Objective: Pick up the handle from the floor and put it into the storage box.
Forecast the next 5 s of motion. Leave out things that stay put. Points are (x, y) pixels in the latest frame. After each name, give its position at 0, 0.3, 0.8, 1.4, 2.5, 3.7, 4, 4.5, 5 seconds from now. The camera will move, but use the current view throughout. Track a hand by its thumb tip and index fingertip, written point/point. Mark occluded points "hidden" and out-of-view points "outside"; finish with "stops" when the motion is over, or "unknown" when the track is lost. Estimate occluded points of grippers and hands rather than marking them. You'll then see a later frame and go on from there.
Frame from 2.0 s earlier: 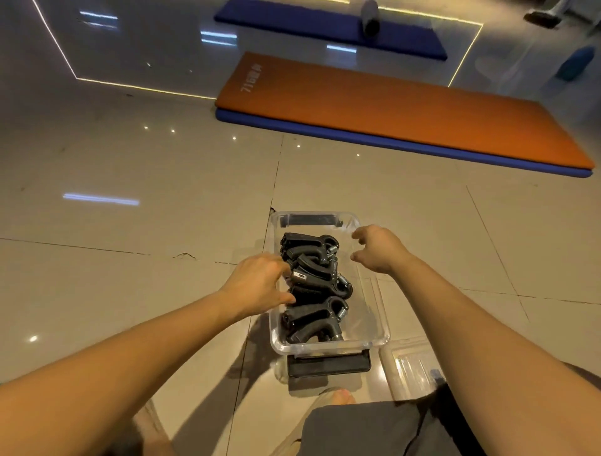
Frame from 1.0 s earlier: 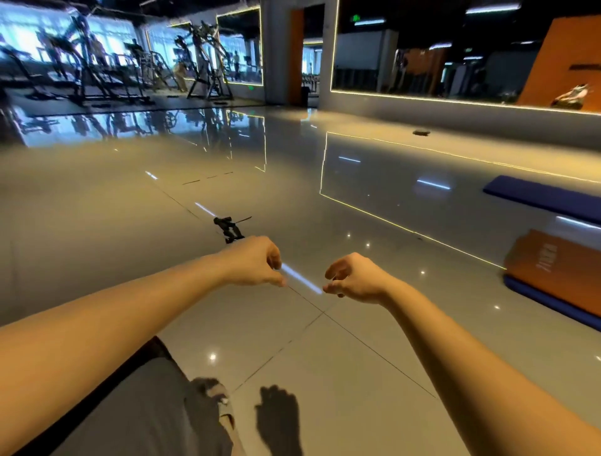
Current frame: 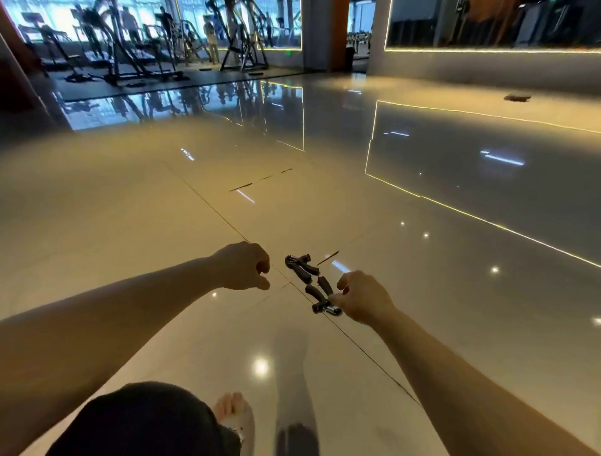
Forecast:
dark gray hand grip strengthener: (300, 267) (300, 267) (300, 259) (290, 271) (349, 315) hidden hidden hidden hidden
dark gray hand grip strengthener: (322, 298) (322, 298) (317, 291) (344, 304) (412, 335) hidden hidden hidden hidden
left hand: (270, 285)/(265, 271) (286, 264)/(282, 251) (308, 269)/(312, 262) (295, 287)/(281, 274) (346, 335)/(334, 308) unknown
right hand: (329, 298)/(339, 291) (315, 277)/(325, 271) (317, 294)/(324, 278) (330, 305)/(344, 301) (414, 378)/(425, 338) unknown

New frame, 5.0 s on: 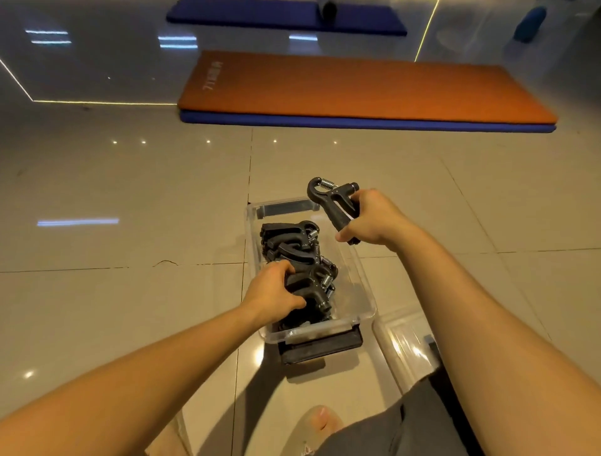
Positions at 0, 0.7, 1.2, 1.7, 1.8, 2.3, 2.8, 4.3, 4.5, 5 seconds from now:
dark gray hand grip strengthener: (306, 288) (316, 296) (308, 291) stops
dark gray hand grip strengthener: (334, 202) (352, 217) (323, 215) (300, 232) (301, 240) (298, 260) (307, 233) (309, 247) (308, 246) (309, 254)
clear plastic lid with black handle: (413, 350) (413, 350) (413, 350) (413, 350) (413, 350) (413, 350) (413, 350) (413, 350) (413, 350) (436, 369)
left hand: (307, 302)/(298, 274) (321, 310)/(304, 278) (306, 209)/(291, 197) (285, 214)/(280, 197) (289, 218)/(289, 200) (306, 231)/(307, 213) (301, 227)/(305, 223) (307, 270)/(296, 233) (306, 266)/(295, 231) (304, 269)/(298, 239)
right hand: (335, 239)/(344, 213) (353, 250)/(362, 225) (328, 254)/(335, 224) (328, 208)/(336, 197) (326, 209)/(330, 203) (313, 211)/(314, 218) (331, 202)/(329, 205) (349, 247)/(348, 241) (382, 256)/(381, 252) (427, 347)/(440, 354)

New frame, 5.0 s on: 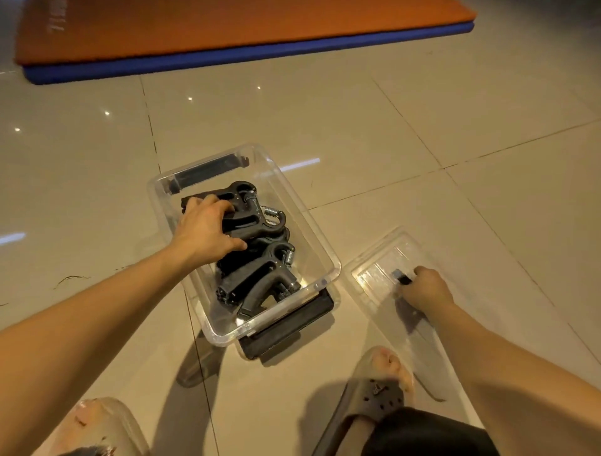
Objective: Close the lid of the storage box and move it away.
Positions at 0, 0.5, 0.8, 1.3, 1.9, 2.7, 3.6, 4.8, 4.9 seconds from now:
clear plastic storage box: (248, 249) (248, 249) (248, 249) (248, 249) (248, 249) (260, 263) (216, 277) (212, 283) (189, 292)
clear plastic lid with black handle: (413, 306) (412, 301) (414, 285) (419, 203) (197, 171) (241, 219) (186, 252) (176, 260) (144, 273)
left hand: (248, 242)/(232, 208) (248, 243)/(236, 208) (247, 244)/(235, 207) (237, 238)/(216, 196) (178, 178)/(161, 169) (173, 239)/(162, 231) (99, 324)/(13, 386) (130, 379)/(121, 387) (95, 416)/(87, 427)
right hand: (398, 284)/(411, 286) (391, 291)/(404, 286) (392, 270)/(399, 270) (396, 185)/(403, 179) (213, 148)/(238, 144) (220, 170)/(220, 146) (219, 195)/(233, 193) (203, 191)/(209, 190) (172, 184)/(176, 185)

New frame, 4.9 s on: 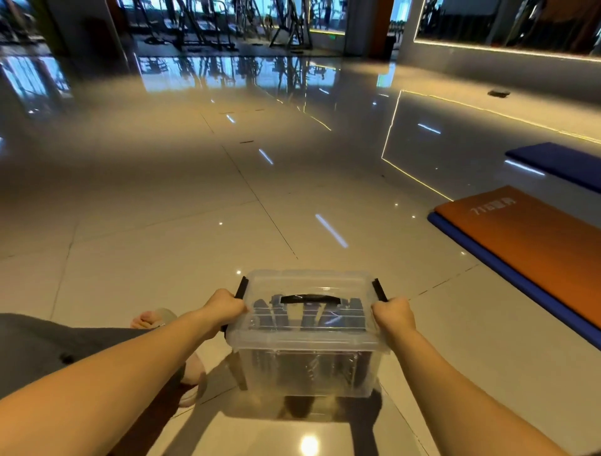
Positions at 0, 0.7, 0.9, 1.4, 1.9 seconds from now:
clear plastic storage box: (308, 337) (29, 209) outside outside outside
clear plastic lid with black handle: (309, 306) (5, 172) outside outside outside
left hand: (247, 309)/(244, 308) outside outside outside outside
right hand: (375, 307)/(378, 310) (116, 150)/(124, 143) (38, 146)/(51, 138) outside outside

